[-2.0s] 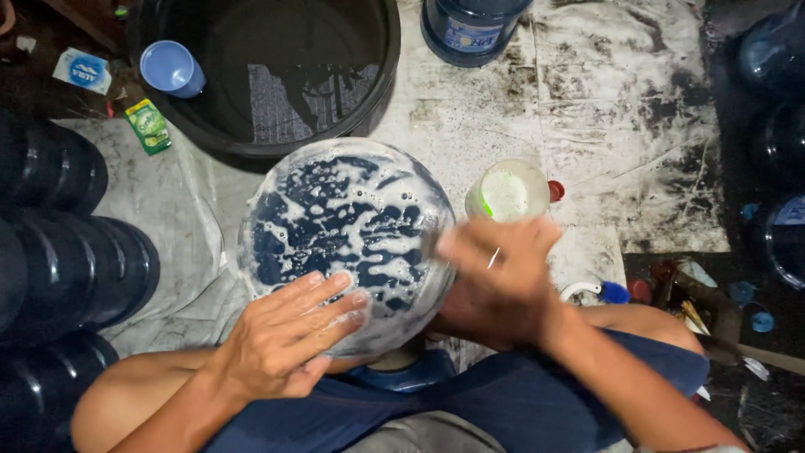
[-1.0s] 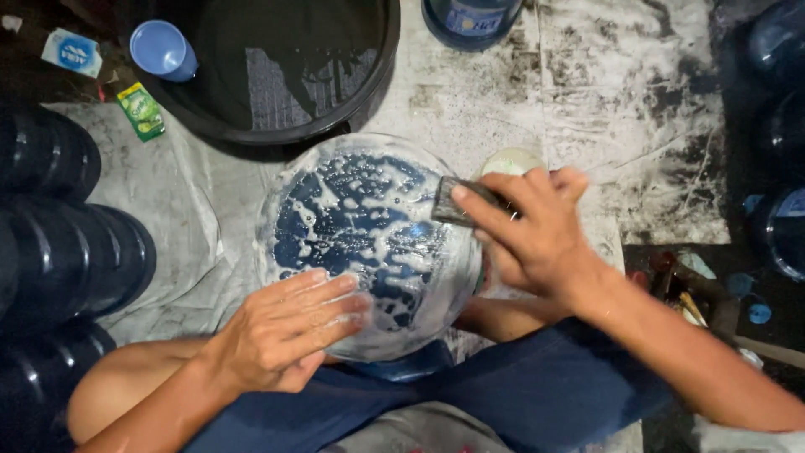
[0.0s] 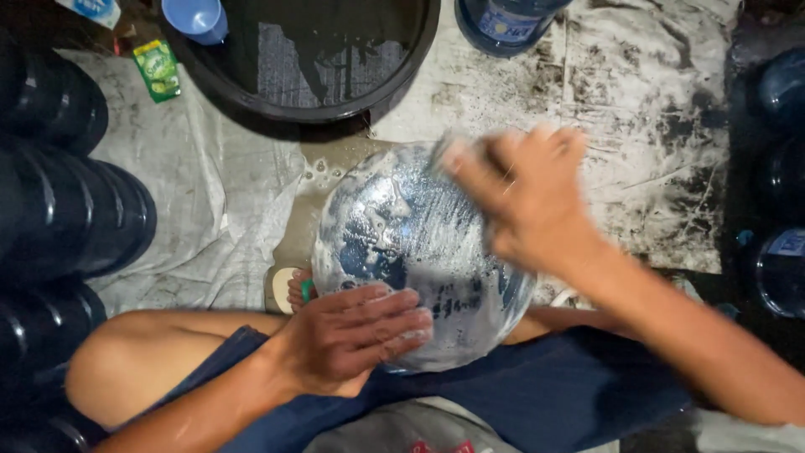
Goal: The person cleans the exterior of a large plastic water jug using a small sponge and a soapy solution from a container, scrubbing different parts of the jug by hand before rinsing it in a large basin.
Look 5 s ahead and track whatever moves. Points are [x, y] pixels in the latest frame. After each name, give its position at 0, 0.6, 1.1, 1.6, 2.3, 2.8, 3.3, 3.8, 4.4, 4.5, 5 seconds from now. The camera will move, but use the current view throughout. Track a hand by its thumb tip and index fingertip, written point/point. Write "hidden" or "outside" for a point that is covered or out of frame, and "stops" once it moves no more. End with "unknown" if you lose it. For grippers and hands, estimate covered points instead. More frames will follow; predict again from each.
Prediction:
large soapy blue water jug: [423, 258] [415, 264] [367, 198] [387, 173] [386, 155] [389, 170] [387, 220] [372, 216] [390, 240] [394, 245] [409, 258]
small dark sponge: [458, 157] [371, 153] [572, 138] [493, 125] [458, 211] [468, 212] [509, 208] [441, 287] [459, 245] [483, 205] [559, 124]
left hand: [377, 348]/[427, 334] [370, 340]/[415, 327] [304, 296]/[347, 250] [367, 264]/[373, 189] [402, 239]/[403, 150] [392, 260]/[398, 195] [367, 323]/[396, 286] [346, 313]/[388, 281] [365, 345]/[407, 317] [372, 352]/[413, 324] [383, 351]/[428, 343]
right hand: [480, 164]/[466, 171] [416, 203]/[360, 170] [572, 150]/[580, 99] [478, 155]/[495, 111] [453, 227]/[454, 219] [476, 231]/[478, 205] [502, 244]/[507, 231] [463, 297]/[449, 272] [441, 285]/[460, 225] [481, 230]/[476, 207] [577, 149]/[560, 124]

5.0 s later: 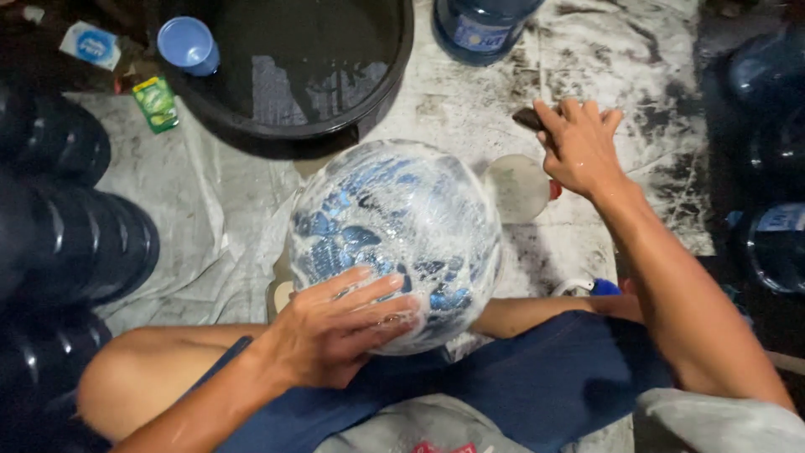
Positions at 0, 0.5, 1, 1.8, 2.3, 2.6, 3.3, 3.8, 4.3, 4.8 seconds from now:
large soapy blue water jug: [395, 247] [378, 218] [463, 222] [376, 199] [373, 168] [370, 162] [347, 184] stops
small dark sponge: [531, 121] hidden hidden [515, 221] [502, 214] [494, 211] [402, 149] [390, 228] [442, 185] [486, 220]
left hand: [376, 335]/[417, 324] [285, 176]/[274, 170] [254, 201]/[325, 145] [331, 189]/[314, 175] [402, 177]/[362, 113] [395, 152]/[379, 134] [372, 200]/[322, 142] [364, 194]/[327, 145] [368, 198]/[329, 147] [373, 154]/[349, 129]
right hand: [551, 143]/[533, 122] [469, 178]/[464, 191] [560, 121]/[539, 152] [447, 163]/[439, 156] [496, 197]/[513, 193] [490, 198]/[495, 202] [403, 161]/[408, 129] [398, 232]/[377, 201] [436, 206]/[431, 177] [475, 224]/[494, 202]

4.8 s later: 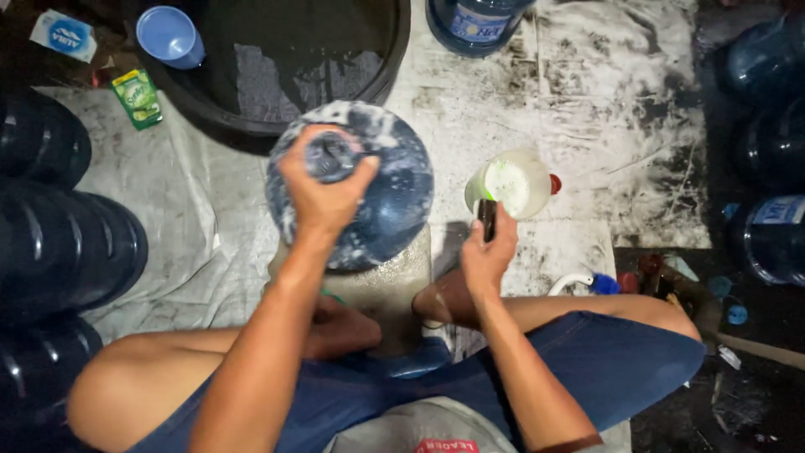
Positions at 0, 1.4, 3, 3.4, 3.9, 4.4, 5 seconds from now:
large soapy blue water jug: [351, 186] [318, 264] [353, 243] [353, 235] [361, 243] [345, 256] [337, 233]
small dark sponge: [487, 218] [380, 275] [383, 275] [527, 172] [492, 189] [460, 198] [411, 211]
left hand: [372, 156]/[345, 131] [275, 256]/[246, 228] [284, 230]/[252, 210] [272, 219]/[231, 204] [284, 224]/[248, 214] [242, 244]/[212, 241] [244, 216]/[213, 219]
right hand: [477, 222]/[496, 200] [400, 250]/[400, 226] [407, 281]/[389, 254] [518, 186]/[526, 165] [488, 192]/[489, 179] [500, 203]/[502, 201] [408, 232]/[417, 203]

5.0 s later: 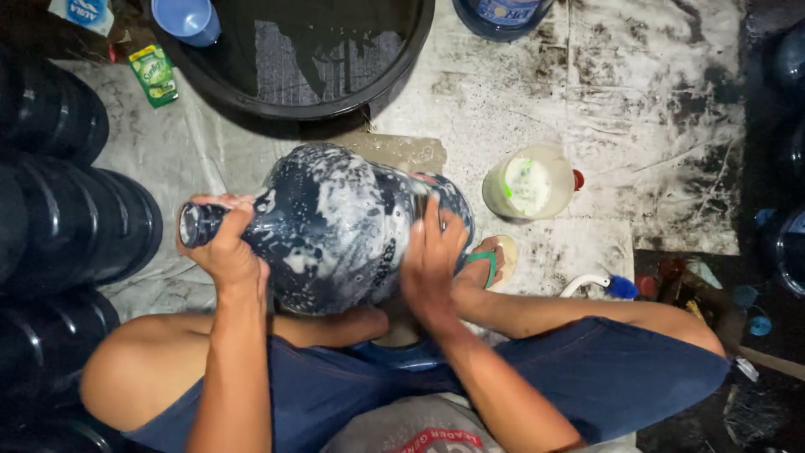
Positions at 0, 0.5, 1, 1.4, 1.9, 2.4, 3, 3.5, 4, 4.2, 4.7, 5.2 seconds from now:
large soapy blue water jug: [346, 229] [347, 239] [360, 241] [352, 234] [365, 246] [345, 230] [356, 211] [332, 220] [329, 244] [329, 244] [335, 257] [327, 237]
small dark sponge: [424, 209] [413, 172] [392, 166] [452, 235] [443, 174] [410, 307] [518, 178] [494, 165] [398, 199] [439, 196] [419, 212] [403, 252]
left hand: [252, 207]/[220, 209] [273, 225]/[237, 229] [278, 233]/[244, 238] [259, 224]/[237, 233] [276, 238]/[246, 243] [248, 222]/[220, 232] [324, 230]/[292, 210] [246, 211]/[206, 218] [268, 241]/[223, 247] [257, 252]/[214, 258] [269, 264]/[225, 269] [244, 242]/[208, 255]
right hand: [420, 231]/[430, 201] [415, 184]/[416, 170] [401, 174]/[396, 168] [450, 245]/[458, 218] [447, 180]/[445, 171] [439, 307]/[445, 301] [524, 189]/[524, 179] [487, 178]/[493, 168] [403, 210]/[399, 179] [430, 216]/[431, 201] [422, 231]/[427, 203] [402, 268]/[414, 241]

